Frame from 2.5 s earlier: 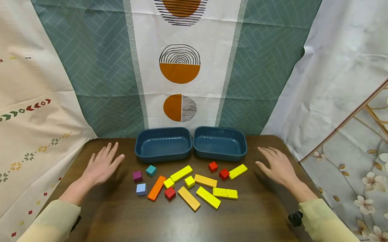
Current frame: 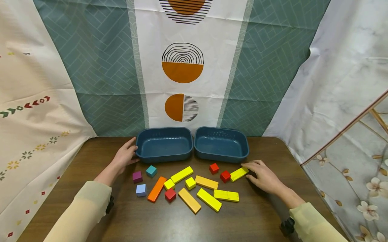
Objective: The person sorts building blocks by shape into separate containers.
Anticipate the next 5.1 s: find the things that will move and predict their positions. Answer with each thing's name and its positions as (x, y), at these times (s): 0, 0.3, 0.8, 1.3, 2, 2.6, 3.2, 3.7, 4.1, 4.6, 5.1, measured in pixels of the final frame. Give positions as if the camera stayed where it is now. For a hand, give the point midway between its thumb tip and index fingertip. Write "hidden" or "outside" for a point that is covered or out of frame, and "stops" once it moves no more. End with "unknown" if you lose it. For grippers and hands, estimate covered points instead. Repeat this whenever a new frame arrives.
long yellow block: (239, 173) (240, 175) (241, 177) (242, 177) (245, 168) (227, 159) (213, 150) (206, 145) (200, 142) (193, 140) (186, 140)
right hand: (243, 171) (244, 172) (245, 175) (247, 177) (251, 171) (232, 161) (219, 153) (211, 148) (206, 145) (198, 143) (190, 142)

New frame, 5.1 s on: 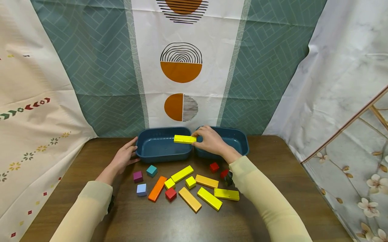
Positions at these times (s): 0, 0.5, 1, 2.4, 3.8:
long yellow block: (185, 139) (177, 140) (176, 151) stops
right hand: (190, 141) (182, 142) (181, 139) (202, 139) (224, 158)

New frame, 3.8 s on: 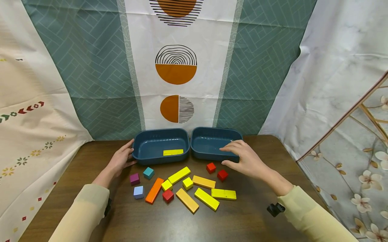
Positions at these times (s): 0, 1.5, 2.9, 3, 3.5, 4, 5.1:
right hand: (220, 158) (229, 179) (230, 196) stops

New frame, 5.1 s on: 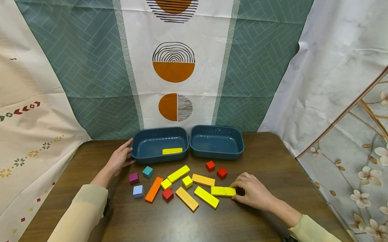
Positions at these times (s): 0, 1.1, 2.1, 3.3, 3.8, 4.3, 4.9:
long yellow block: (223, 192) (223, 177) (214, 156) (201, 140) (196, 136) (190, 134) (182, 134)
right hand: (230, 195) (230, 179) (221, 159) (207, 142) (203, 139) (196, 136) (188, 135)

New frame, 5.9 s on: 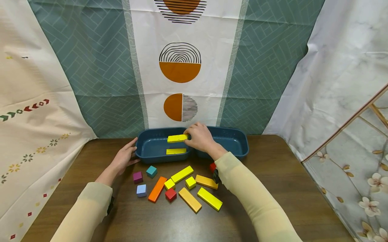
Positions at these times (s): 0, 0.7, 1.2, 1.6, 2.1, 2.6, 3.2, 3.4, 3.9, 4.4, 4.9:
right hand: (182, 138) (184, 135) (187, 136) (192, 139) (199, 146) (205, 153) (211, 159) (212, 161) (212, 175) (214, 188) (215, 197)

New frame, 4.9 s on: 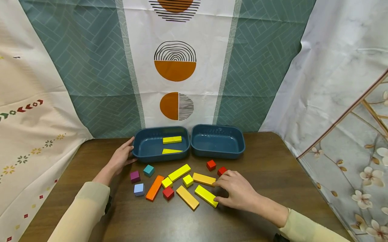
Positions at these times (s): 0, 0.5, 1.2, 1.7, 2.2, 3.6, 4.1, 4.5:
long yellow block: (207, 196) (207, 196) (207, 196) (207, 196) (206, 197) (209, 181) (207, 166) (202, 158)
right hand: (212, 194) (212, 202) (211, 204) (213, 203) (212, 202) (216, 186) (213, 169) (209, 161)

